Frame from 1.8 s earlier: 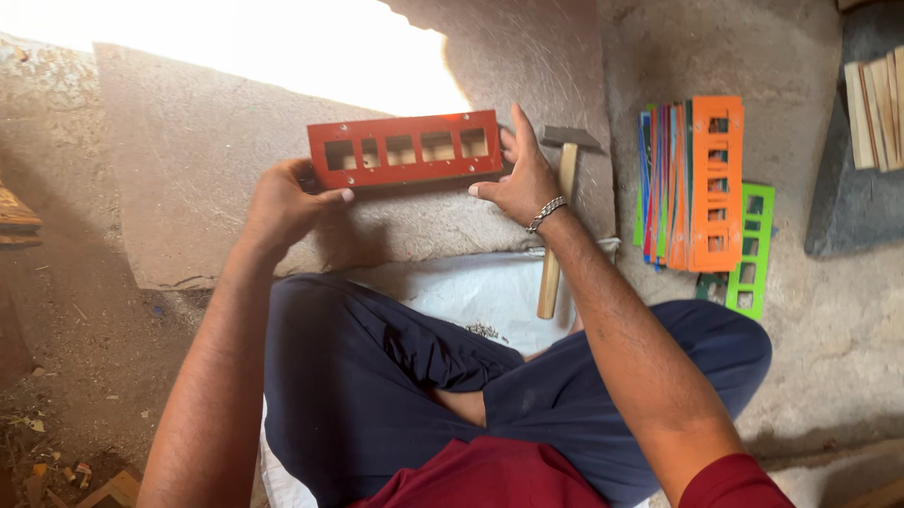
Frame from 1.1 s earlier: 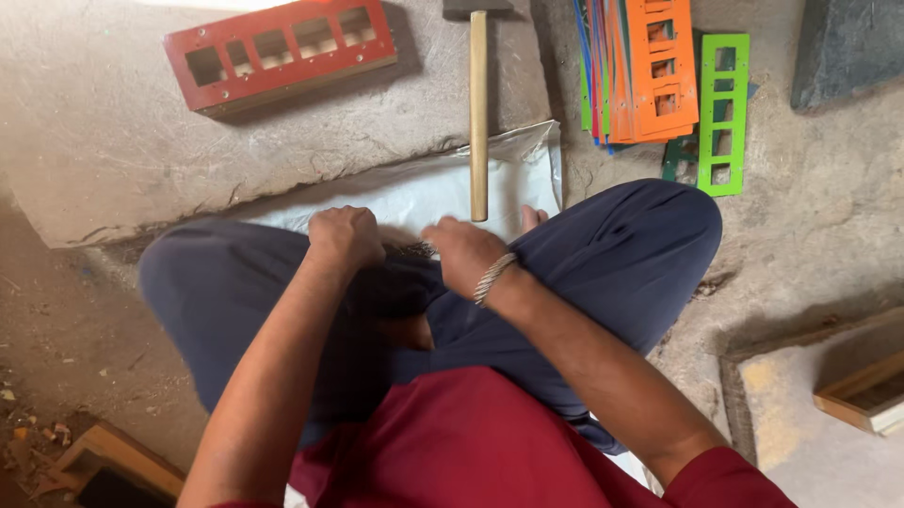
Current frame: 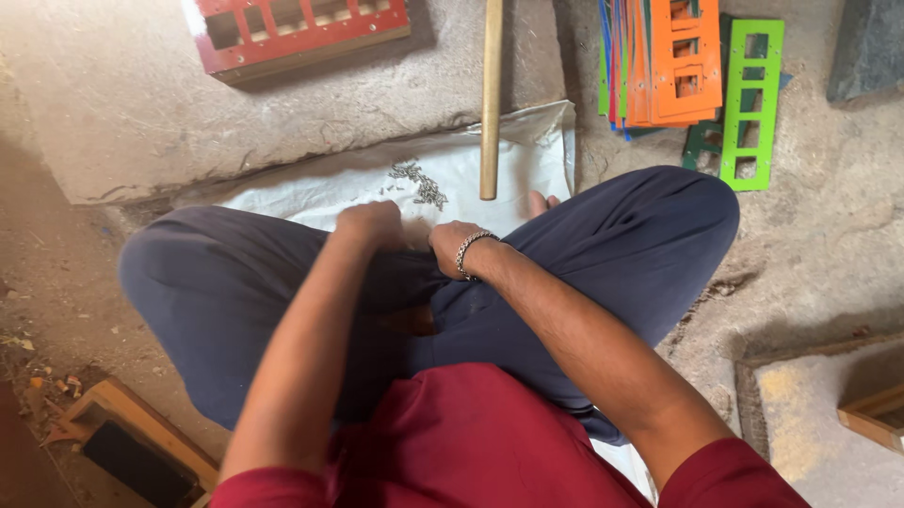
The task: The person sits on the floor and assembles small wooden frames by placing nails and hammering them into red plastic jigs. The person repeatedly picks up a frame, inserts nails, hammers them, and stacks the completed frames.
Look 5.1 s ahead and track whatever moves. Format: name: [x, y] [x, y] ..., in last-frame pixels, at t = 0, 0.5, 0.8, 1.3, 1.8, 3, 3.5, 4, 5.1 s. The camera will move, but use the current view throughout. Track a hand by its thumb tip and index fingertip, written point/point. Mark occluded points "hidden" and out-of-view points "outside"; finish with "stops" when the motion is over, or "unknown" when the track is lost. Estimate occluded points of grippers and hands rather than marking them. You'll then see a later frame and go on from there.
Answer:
hammer with wooden handle: [492, 85] [492, 85] [492, 85] [485, 71] [478, 58] [433, 8] [407, 1] outside outside
left hand: [416, 244]/[392, 223] [393, 177]/[379, 174] [390, 175]/[384, 175] [363, 71]/[361, 66] outside outside outside outside outside
right hand: [444, 252]/[434, 251] [451, 171]/[446, 148] [467, 154]/[504, 128] [461, 136]/[472, 133] [450, 124]/[458, 124] [437, 92]/[460, 28] [419, 83]/[423, 12] [422, 81]/[430, 14] [410, 54]/outside

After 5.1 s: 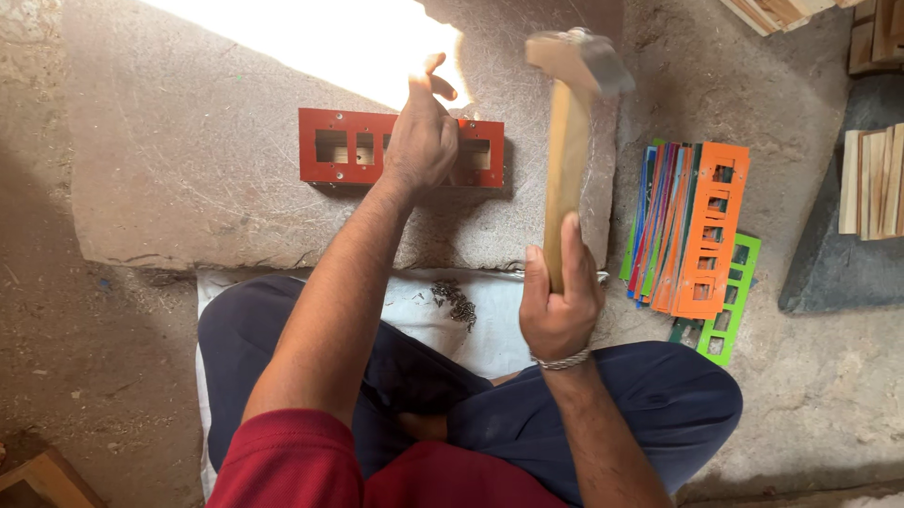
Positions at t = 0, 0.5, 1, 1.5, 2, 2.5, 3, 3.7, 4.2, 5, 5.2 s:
wooden frame with red faceplate: [403, 150] [402, 151] [410, 155] stops
hammer with wooden handle: [566, 167] [501, 192] [562, 255] [570, 270] [571, 274] [569, 276] [566, 269] [527, 250] [418, 205] [415, 183] [414, 188]
left hand: [436, 117]/[436, 54] [443, 115]/[437, 57] [392, 126]/[380, 50] [350, 201]/[338, 90] [460, 326]/[466, 306] [458, 309]/[462, 306] [333, 127]/[342, 124] [359, 120]/[356, 136] [356, 122]/[352, 124] [345, 122]/[311, 99] [344, 123]/[308, 99]
right hand: [528, 251]/[562, 216] [506, 264]/[523, 221] [539, 317]/[570, 270] [555, 299]/[579, 263] [561, 300]/[576, 262] [557, 301]/[571, 262] [553, 299]/[568, 260] [507, 320]/[539, 271] [429, 276]/[438, 224] [424, 257]/[432, 206] [427, 258]/[433, 206]

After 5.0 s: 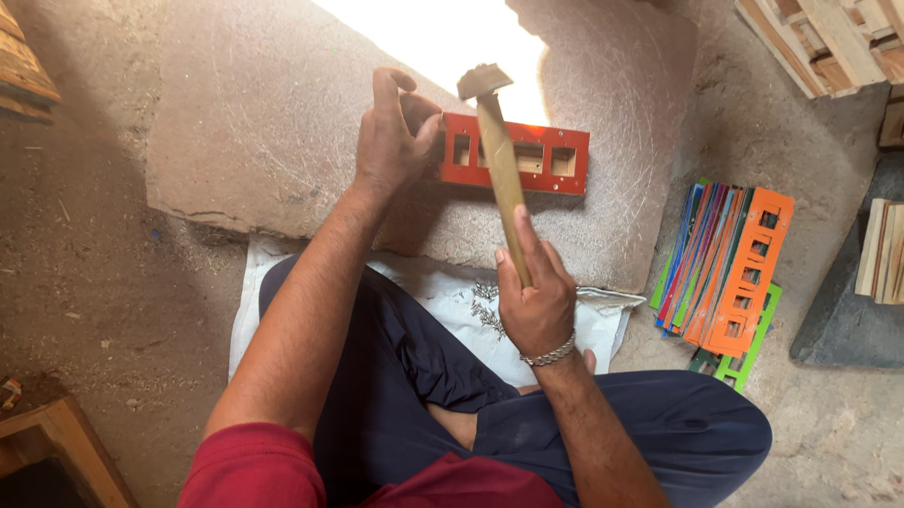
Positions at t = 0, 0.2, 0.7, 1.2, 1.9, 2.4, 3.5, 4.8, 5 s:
wooden frame with red faceplate: [494, 154] [495, 153] [495, 153] [493, 154] [495, 155] [571, 148] [513, 149] [406, 169] [413, 161]
hammer with wooden handle: [506, 181] [500, 185] [839, 352] [504, 180] [584, 259] [746, 287] [676, 316] [610, 308] [609, 303]
left hand: [433, 112]/[410, 85] [433, 113]/[409, 84] [404, 123]/[396, 91] [405, 122]/[396, 92] [446, 155]/[420, 108] [567, 180]/[538, 108] [496, 144]/[449, 89] [470, 207]/[418, 205] [475, 231]/[467, 145]
right hand: [500, 254]/[519, 206] [500, 256]/[517, 206] [675, 305]/[802, 298] [491, 249]/[511, 207] [552, 315]/[593, 274] [687, 409]/[753, 352] [644, 400]/[696, 339] [590, 335]/[620, 293] [588, 335]/[619, 292]

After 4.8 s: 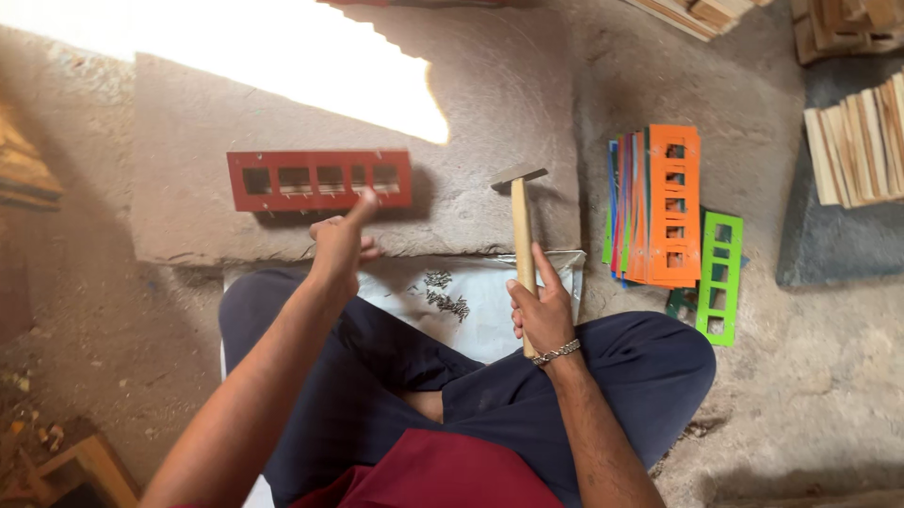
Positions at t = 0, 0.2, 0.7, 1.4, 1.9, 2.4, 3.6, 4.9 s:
wooden frame with red faceplate: [319, 181] [321, 173] [377, 123] [372, 105] [371, 106] [366, 105] [362, 173] [367, 180]
hammer with wooden handle: [524, 257] [522, 253] [520, 250] [436, 142] [454, 103] [427, 158] [534, 236] [521, 240]
left hand: [371, 196]/[346, 212] [393, 219]/[361, 149] [398, 154]/[355, 96] [408, 147]/[333, 98] [403, 146]/[330, 100] [403, 146]/[328, 99] [408, 186]/[412, 138] [441, 268]/[456, 253]
right hand: [507, 283]/[534, 243] [506, 284]/[533, 243] [506, 288]/[533, 244] [470, 248]/[470, 164] [471, 223]/[479, 133] [468, 249]/[464, 171] [523, 262]/[547, 223] [515, 254]/[518, 231]

